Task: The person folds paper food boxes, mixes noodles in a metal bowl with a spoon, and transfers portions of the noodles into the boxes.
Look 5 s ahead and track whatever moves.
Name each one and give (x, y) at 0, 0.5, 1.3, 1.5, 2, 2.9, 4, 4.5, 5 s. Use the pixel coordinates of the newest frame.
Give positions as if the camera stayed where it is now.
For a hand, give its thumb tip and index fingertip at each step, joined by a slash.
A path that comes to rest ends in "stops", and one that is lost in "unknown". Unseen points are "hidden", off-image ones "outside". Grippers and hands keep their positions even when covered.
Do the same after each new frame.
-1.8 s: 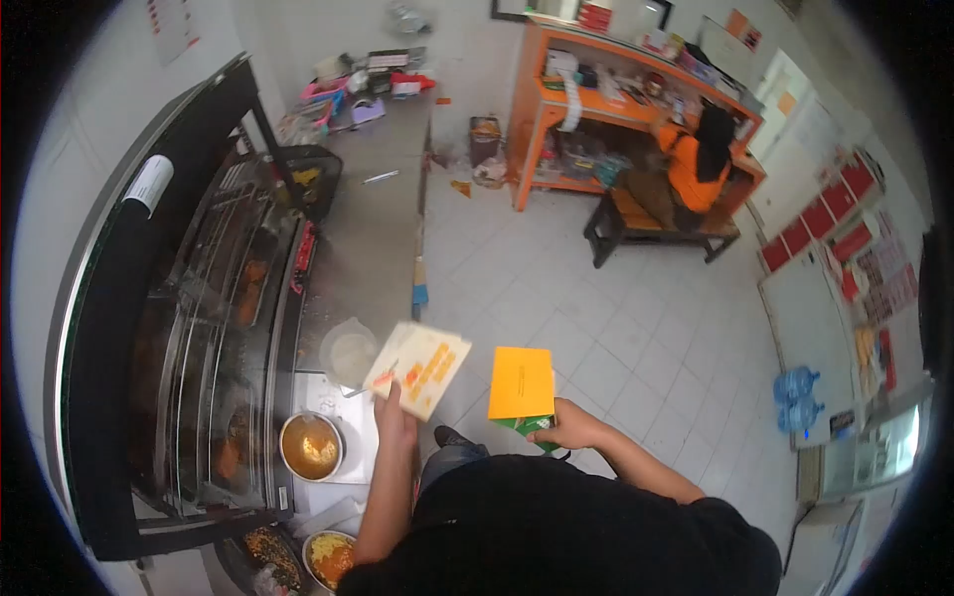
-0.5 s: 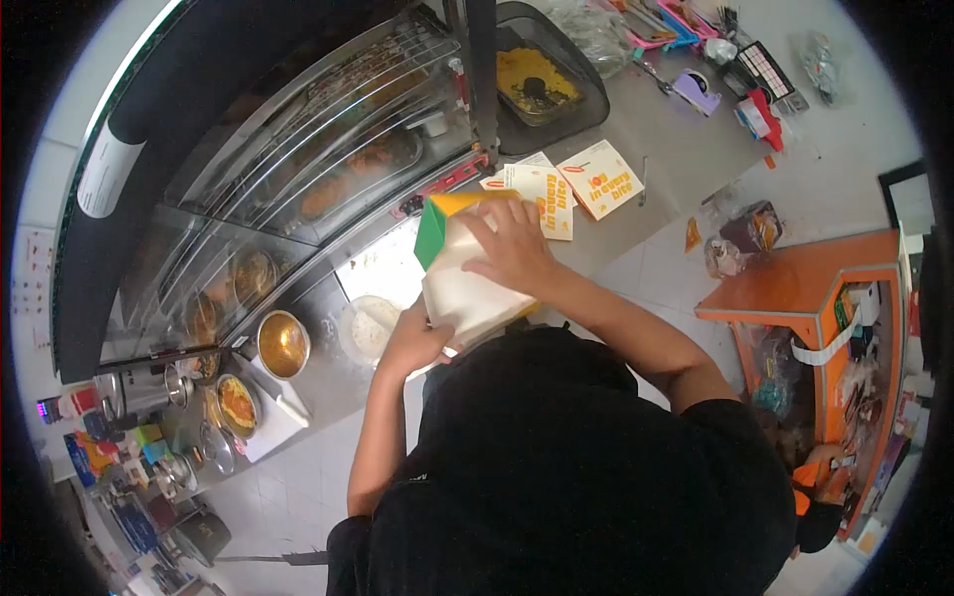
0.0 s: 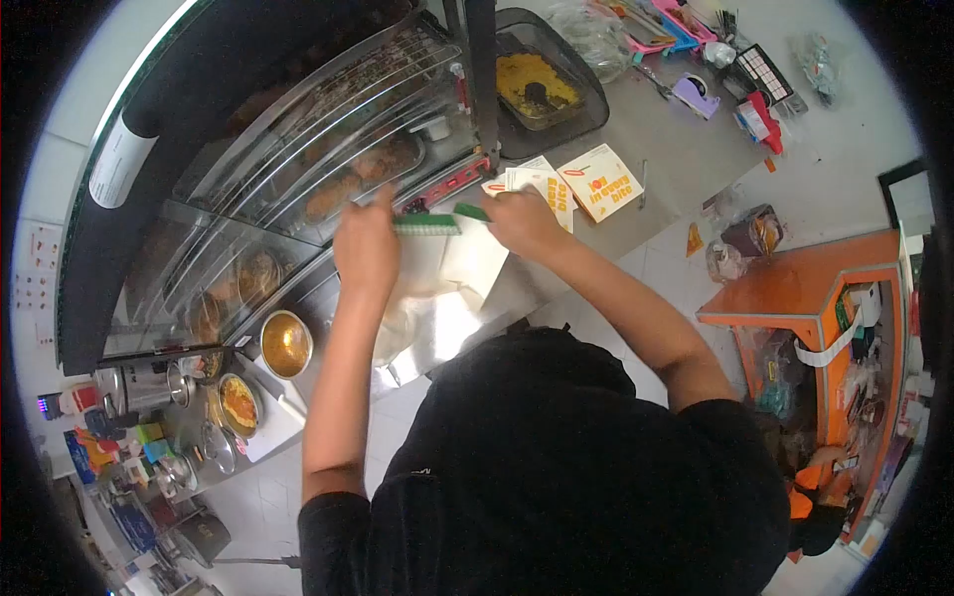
yellow paper food box: (444, 261) (469, 289) (490, 315) (482, 324) (471, 283) (458, 240) (437, 218) stops
yellow paper food box: (546, 194) (546, 194) (546, 194) (546, 194) (546, 194) (546, 194) (498, 280) (512, 281) (521, 268)
left hand: (398, 230)/(387, 187) (460, 299)/(449, 289) (436, 345)/(455, 326) (429, 356)/(447, 346) (433, 342)/(452, 309) (442, 310)/(434, 306) (494, 293)/(437, 241) (505, 320)/(480, 256) (475, 296)/(466, 248)
right hand: (491, 221)/(486, 209) (530, 269)/(524, 245) (530, 298)/(523, 290) (531, 315)/(522, 311) (523, 333)/(526, 303) (527, 242)/(524, 224) (559, 269)/(546, 246) (549, 284)/(544, 241) (571, 261)/(533, 217)

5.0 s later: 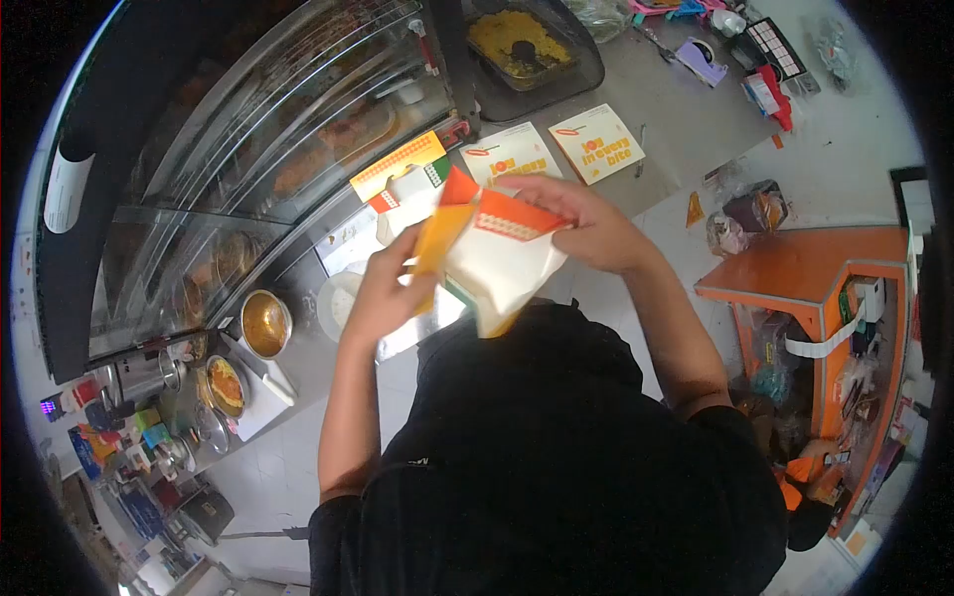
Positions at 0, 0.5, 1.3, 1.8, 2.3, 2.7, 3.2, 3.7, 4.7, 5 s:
yellow paper food box: (489, 250) (490, 245) (498, 238) (439, 263) (455, 303) (399, 302) (353, 303) (350, 281) stops
yellow paper food box: (510, 155) (510, 155) (510, 155) (510, 155) (510, 155) (510, 155) (510, 155) (516, 152) (509, 199) (498, 212)
left hand: (439, 280)/(432, 225) (381, 228)/(373, 177) (427, 282)/(447, 231) (413, 310)/(412, 282) (406, 326)/(415, 314) (385, 316)/(376, 297) (348, 343)/(336, 327) (429, 260)/(425, 255) (477, 226)/(452, 178) (518, 238)/(495, 192)
right hand: (548, 242)/(504, 190) (537, 195)/(546, 208) (517, 171)/(495, 147) (517, 300)/(521, 266) (508, 283)/(509, 269) (461, 303)/(461, 295) (444, 264)/(435, 242) (554, 161)/(547, 147) (550, 202)/(565, 169) (535, 215)/(531, 173)

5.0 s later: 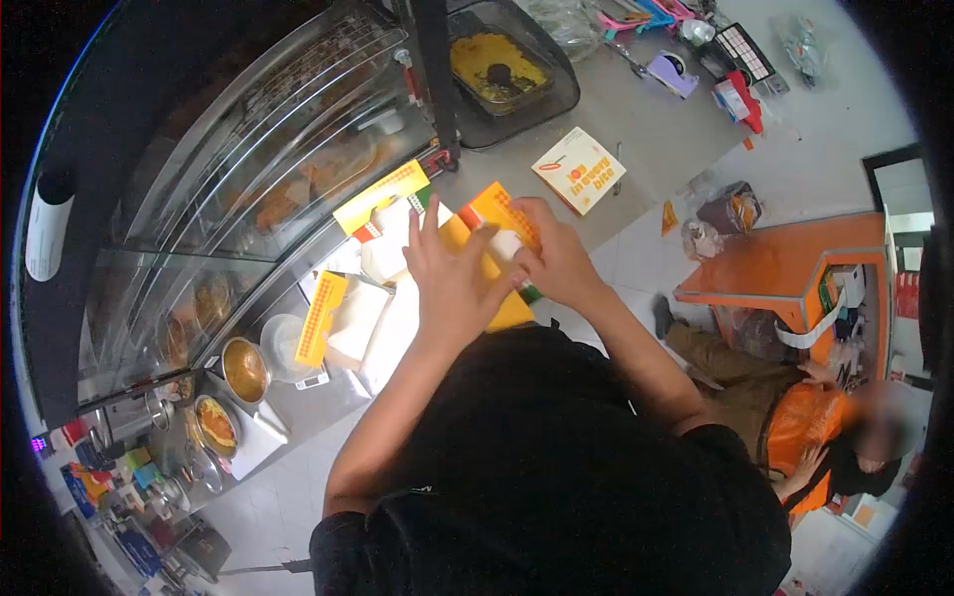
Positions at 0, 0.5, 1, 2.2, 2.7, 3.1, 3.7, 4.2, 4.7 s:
yellow paper food box: (385, 221) (385, 221) (385, 221) (385, 221) (385, 221) (385, 221) (385, 221) (385, 221) (402, 248)
yellow paper food box: (343, 320) (343, 320) (343, 320) (343, 320) (343, 320) (328, 318) (327, 308) (328, 301) (335, 307)
yellow paper food box: (492, 250) (512, 244) (490, 264) (470, 323) (497, 282) (512, 187) (508, 188) (537, 220) (537, 208)
left hand: (511, 273)/(487, 230) (470, 299)/(470, 275) (449, 307)/(444, 269) (429, 368)/(420, 367) (464, 322)/(442, 281) (372, 278)/(351, 295) (393, 299)/(360, 295) (386, 293)/(360, 281) (398, 301)/(379, 294)
right hand: (526, 248)/(520, 207) (548, 204)/(528, 179) (516, 209)/(500, 176) (519, 332)/(517, 310) (526, 280)/(528, 252) (546, 196)/(547, 177) (505, 221)/(512, 187) (530, 263)/(530, 196) (454, 262)/(432, 241)

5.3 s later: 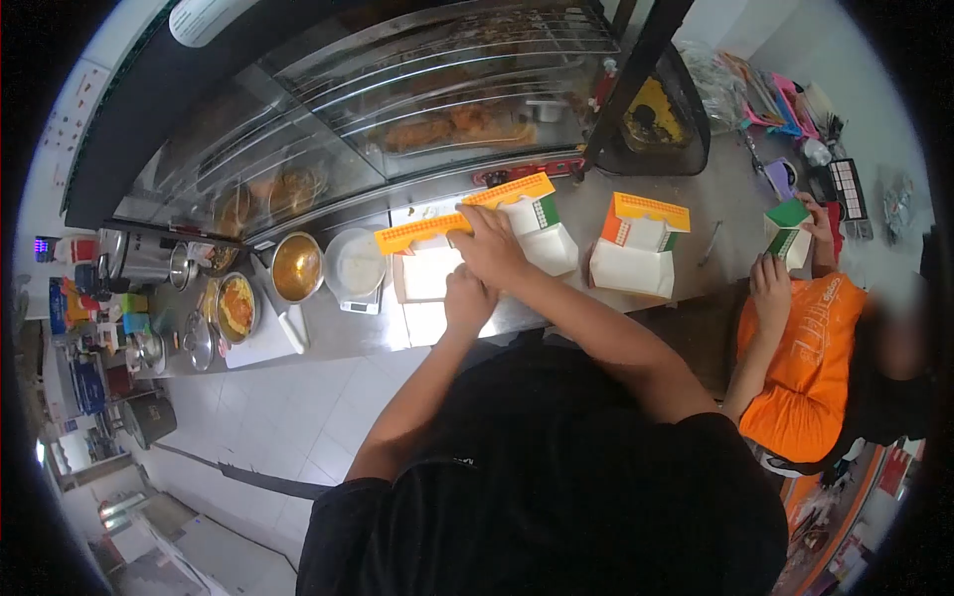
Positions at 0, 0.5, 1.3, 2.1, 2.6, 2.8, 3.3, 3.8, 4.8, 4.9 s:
yellow paper food box: (529, 223) (529, 223) (524, 263) (528, 243) (528, 243) (528, 243) (528, 243) (528, 243) (517, 217) (516, 216)
yellow paper food box: (425, 259) (430, 267) (444, 263) (441, 258) (442, 257) (446, 250) (441, 248) (438, 250) (425, 226) (426, 229)
yellow paper food box: (637, 244) (637, 244) (637, 244) (639, 246) (626, 249) (619, 241) (624, 230) (613, 231) (604, 210) (605, 208)
left hand: (493, 283)/(479, 273) (493, 288)/(481, 275) (434, 266)/(437, 261) (488, 282)/(471, 258) (486, 286)/(485, 265) (492, 285)/(487, 269) (480, 292)/(470, 270) (430, 317)/(417, 298) (489, 253)/(465, 254) (488, 251)/(462, 258)
right hand: (460, 243)/(456, 229) (450, 260)/(459, 238) (521, 249)/(517, 240) (625, 271)/(637, 255) (624, 248)/(623, 223) (621, 239)/(615, 224) (602, 286)/(605, 272) (581, 252)/(595, 259) (556, 236)/(570, 223) (558, 235)/(577, 223)

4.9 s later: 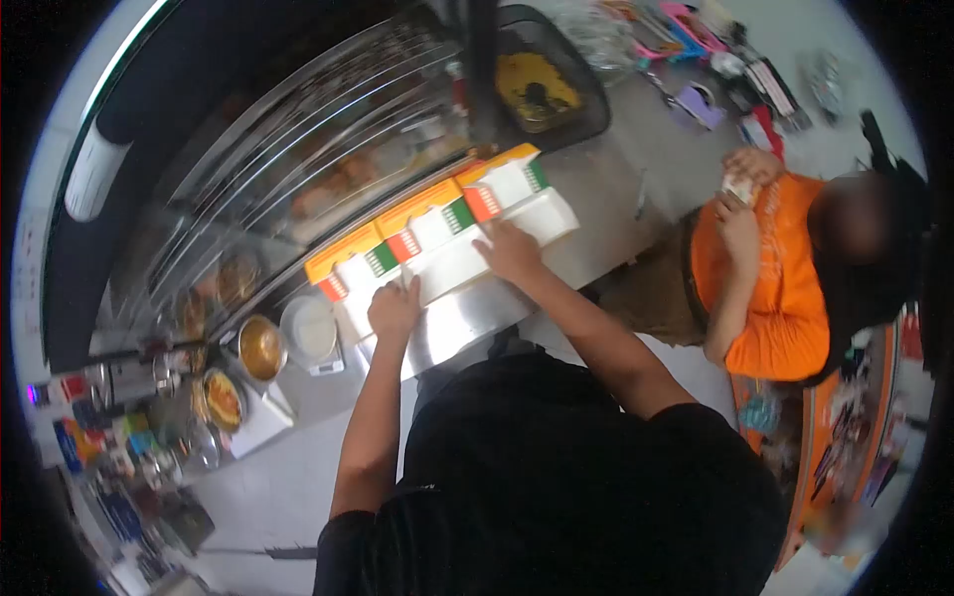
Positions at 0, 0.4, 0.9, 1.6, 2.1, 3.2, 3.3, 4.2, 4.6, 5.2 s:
metal bowl of noodles: (224, 399) (224, 399) (224, 399) (215, 413) (212, 414) (194, 427) stops
metal spoon: hidden hidden (242, 415) (209, 404) (202, 404) (233, 388) (239, 386) (215, 427) (198, 397) (226, 400)
left hand: (417, 281)/(398, 294) (336, 388)/(330, 391) (235, 445)/(238, 443) (231, 435)/(231, 438) (223, 433)/(225, 431) (120, 538)/(118, 512) (121, 521)/(123, 491) (247, 499)/(258, 501) (240, 494)/(249, 495) (216, 437)/(217, 436)
right hand: (476, 243)/(492, 224) (470, 254)/(475, 239) (255, 436)/(252, 416) (201, 419)/(208, 416) (193, 412)/(194, 408) (216, 387)/(226, 389) (224, 377)/(228, 386) (205, 441)/(210, 437) (189, 412)/(198, 410) (210, 394)/(216, 402)

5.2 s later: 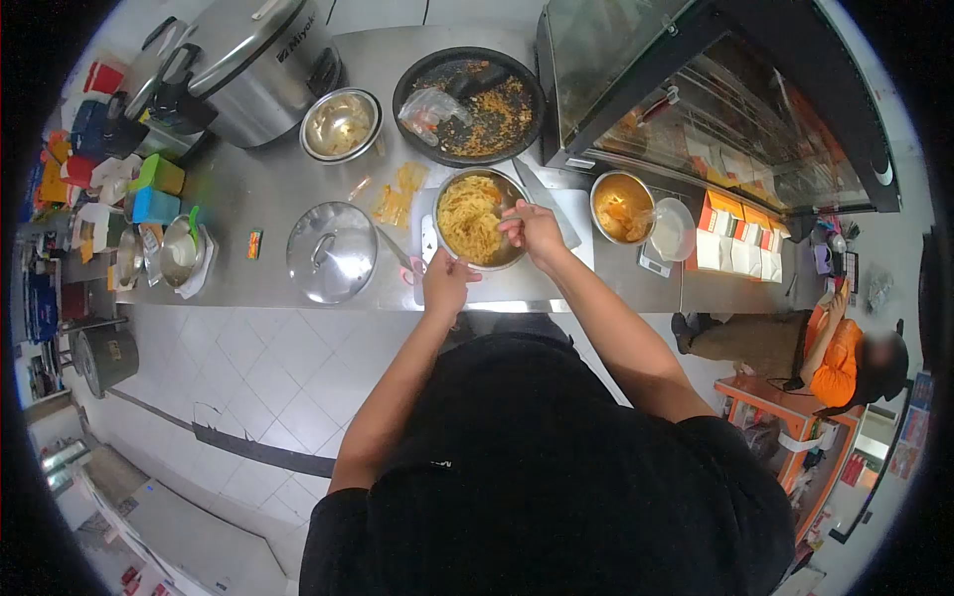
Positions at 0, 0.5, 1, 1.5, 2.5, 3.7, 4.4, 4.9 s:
metal bowl of noodles: (481, 218) (485, 227) (482, 223) (480, 219) (476, 226) (474, 229) stops
metal spoon: (499, 221) (516, 210) (472, 238) (523, 196) (461, 219) (512, 224) (485, 201) (463, 203)
left hand: (464, 259)/(465, 259) (457, 263)/(456, 265) (453, 251)/(451, 253) (446, 238)/(444, 241) (447, 257)/(447, 259) (447, 257)/(444, 262) (432, 263)/(433, 264) (435, 264)/(436, 265)
right hand: (521, 199)/(506, 214) (546, 187)/(529, 203) (484, 244)/(480, 239) (540, 176)/(531, 190) (466, 219)/(469, 217) (536, 206)/(517, 218) (494, 194)/(495, 197) (469, 198)/(475, 193)

